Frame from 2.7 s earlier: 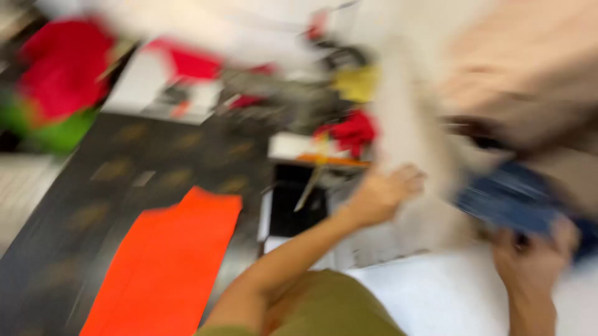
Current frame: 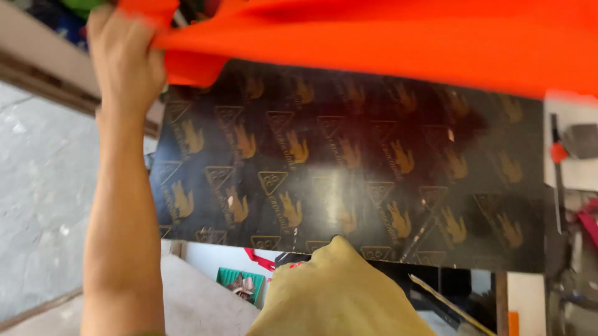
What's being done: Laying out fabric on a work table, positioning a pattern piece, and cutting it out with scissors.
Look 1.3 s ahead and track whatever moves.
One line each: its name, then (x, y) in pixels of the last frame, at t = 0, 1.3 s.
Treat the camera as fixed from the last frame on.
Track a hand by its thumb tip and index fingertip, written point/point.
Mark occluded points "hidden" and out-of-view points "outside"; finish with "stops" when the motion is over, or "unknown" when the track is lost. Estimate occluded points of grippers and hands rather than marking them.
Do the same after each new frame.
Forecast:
large orange fabric: (374, 42) (354, 153)
left hand: (151, 61)/(157, 61) (361, 227)/(352, 206)
right hand: (556, 179)/(557, 173) (465, 176)/(469, 179)

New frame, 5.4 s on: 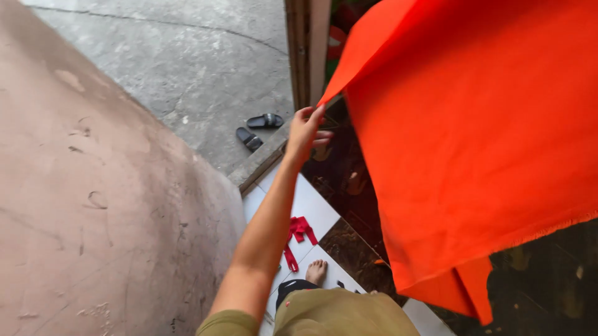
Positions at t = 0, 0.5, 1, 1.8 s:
large orange fabric: (477, 149) (441, 143) (412, 127) (480, 187)
left hand: (324, 106)/(312, 110) (370, 83)/(343, 59) (159, 17)/(141, 2) outside

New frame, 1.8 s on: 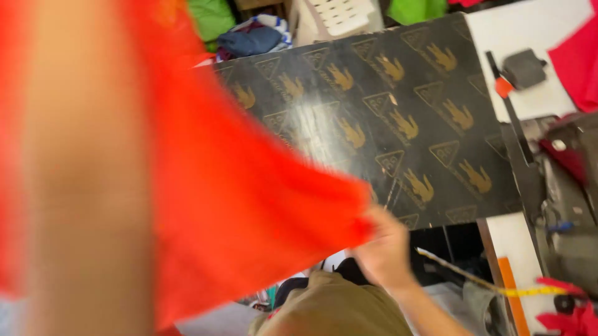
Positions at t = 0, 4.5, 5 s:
large orange fabric: (210, 201) (277, 106) (232, 62)
left hand: (347, 93)/(351, 61) (9, 83)/(9, 97) outside

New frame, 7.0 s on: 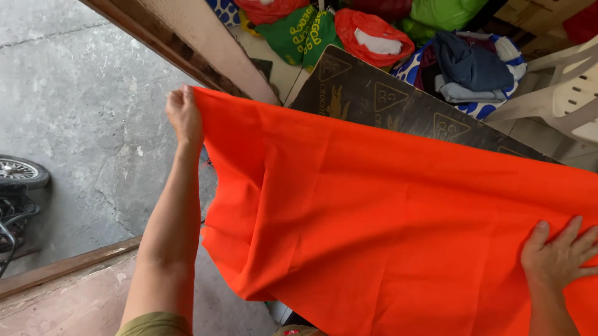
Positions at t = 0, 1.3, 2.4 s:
large orange fabric: (420, 238) (488, 252) (537, 331)
left hand: (187, 86)/(192, 97) (379, 218)/(378, 193) outside
right hand: (545, 223)/(582, 220) outside outside

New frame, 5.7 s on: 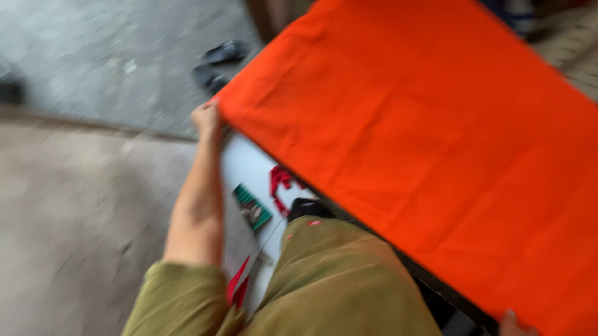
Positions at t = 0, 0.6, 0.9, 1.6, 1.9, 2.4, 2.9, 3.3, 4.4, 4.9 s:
large orange fabric: (435, 149) (434, 149) (445, 151) (487, 152) (548, 159) (528, 165) (527, 199) (539, 212) (413, 139) (400, 129)
left hand: (218, 102)/(218, 102) (305, 134)/(291, 109) (301, 124)/(295, 99) (528, 142)/(531, 115) (551, 120)/(553, 90) (431, 252)/(452, 235) (512, 231)/(519, 219) (524, 327)/(538, 327) (260, 126)/(249, 107) (215, 100)/(217, 102)
right hand: (511, 307)/(528, 324) (371, 243)/(380, 219) (395, 202)/(399, 184) outside (522, 232)/(558, 223) outside outside outside unknown

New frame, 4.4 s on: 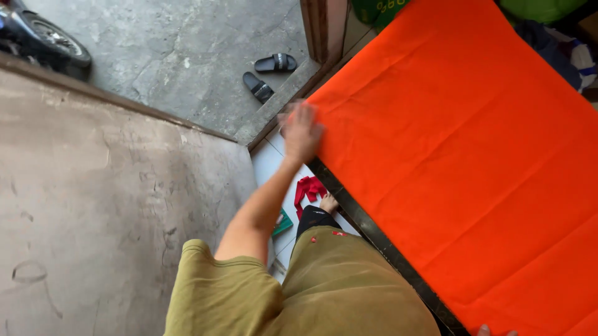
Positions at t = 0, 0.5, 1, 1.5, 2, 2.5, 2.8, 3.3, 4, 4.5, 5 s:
large orange fabric: (477, 168) (465, 156) (463, 142) (442, 114) (449, 120) (468, 120) (464, 94) (425, 99) (471, 181) (494, 194) (577, 250)
left hand: (323, 126)/(317, 106) (287, 93)/(286, 95) (301, 121)/(303, 127) (308, 127)/(309, 132) (312, 125)/(316, 132) (314, 133)/(311, 139) (314, 119)/(310, 129) (307, 120)/(301, 131) (295, 124)/(281, 118) unknown

